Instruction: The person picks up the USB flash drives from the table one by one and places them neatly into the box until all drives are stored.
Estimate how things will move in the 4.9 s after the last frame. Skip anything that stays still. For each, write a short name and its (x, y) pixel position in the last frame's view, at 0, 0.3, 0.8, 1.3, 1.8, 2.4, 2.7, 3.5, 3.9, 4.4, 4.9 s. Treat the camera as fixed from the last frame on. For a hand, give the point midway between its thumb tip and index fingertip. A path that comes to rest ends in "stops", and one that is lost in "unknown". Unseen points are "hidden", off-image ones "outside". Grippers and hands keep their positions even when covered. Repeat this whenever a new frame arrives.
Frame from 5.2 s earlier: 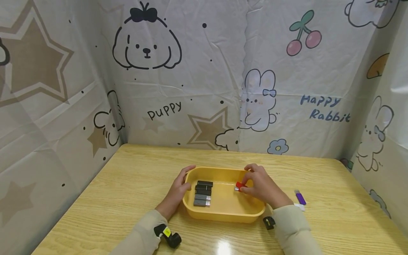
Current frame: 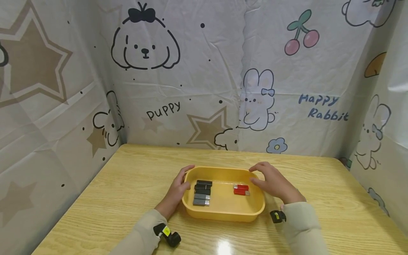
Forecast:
purple USB flash drive: (299, 197) (299, 197) (299, 197) (299, 197) (299, 197) (299, 197) (299, 198) (297, 195) (294, 193) (291, 186) (286, 181)
right hand: (244, 174) (250, 175) (258, 175) (273, 179) (282, 184) (287, 189) (289, 191) (289, 192) (288, 191) (283, 184) (277, 178)

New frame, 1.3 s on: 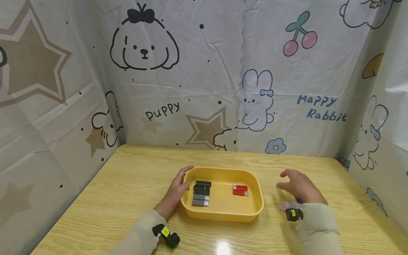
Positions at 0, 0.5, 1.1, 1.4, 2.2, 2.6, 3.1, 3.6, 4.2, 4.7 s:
purple USB flash drive: (299, 200) (299, 200) (299, 200) (298, 198) (295, 195) (293, 193) (290, 186) (285, 182) (281, 177) (271, 174)
right hand: (272, 179) (281, 184) (286, 190) (288, 191) (288, 192) (287, 191) (282, 185) (275, 179) (270, 174) (261, 171)

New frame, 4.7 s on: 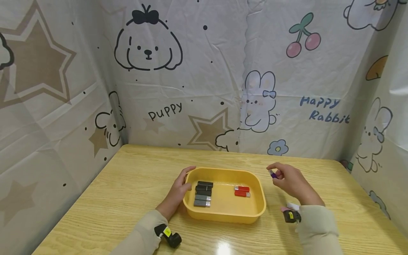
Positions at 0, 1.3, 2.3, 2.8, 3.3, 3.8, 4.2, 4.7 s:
purple USB flash drive: (273, 175) (257, 177) (246, 184) (244, 187) (242, 189) (241, 191) (241, 194) (241, 198)
right hand: (263, 172) (248, 176) (239, 184) (237, 187) (236, 190) (235, 192) (235, 194) (235, 197)

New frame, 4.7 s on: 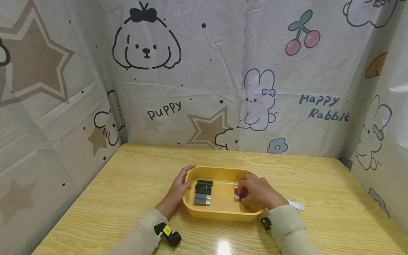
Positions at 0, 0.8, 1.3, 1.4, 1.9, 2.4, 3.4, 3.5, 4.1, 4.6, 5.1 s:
right hand: (234, 196) (235, 195) (233, 192) (233, 192) (233, 192) (232, 191) (233, 186) (234, 185) (242, 178) (254, 177) (268, 182)

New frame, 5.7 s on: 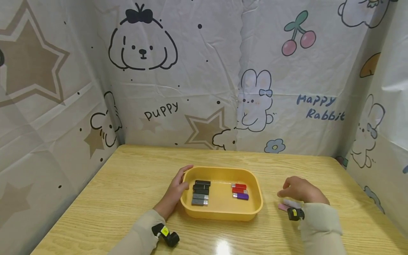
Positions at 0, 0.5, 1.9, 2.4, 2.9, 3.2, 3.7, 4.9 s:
right hand: (274, 190) (276, 195) (280, 195) (276, 191) (272, 185) (268, 183) (261, 179) (240, 179)

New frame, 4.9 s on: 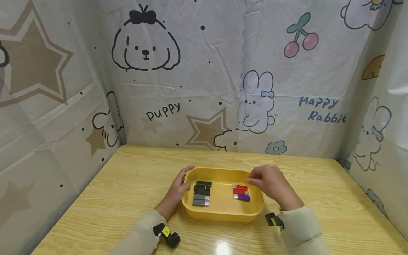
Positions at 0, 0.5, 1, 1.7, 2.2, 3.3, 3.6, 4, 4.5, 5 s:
right hand: (242, 180) (234, 187) (230, 194) (233, 195) (232, 194) (234, 198) stops

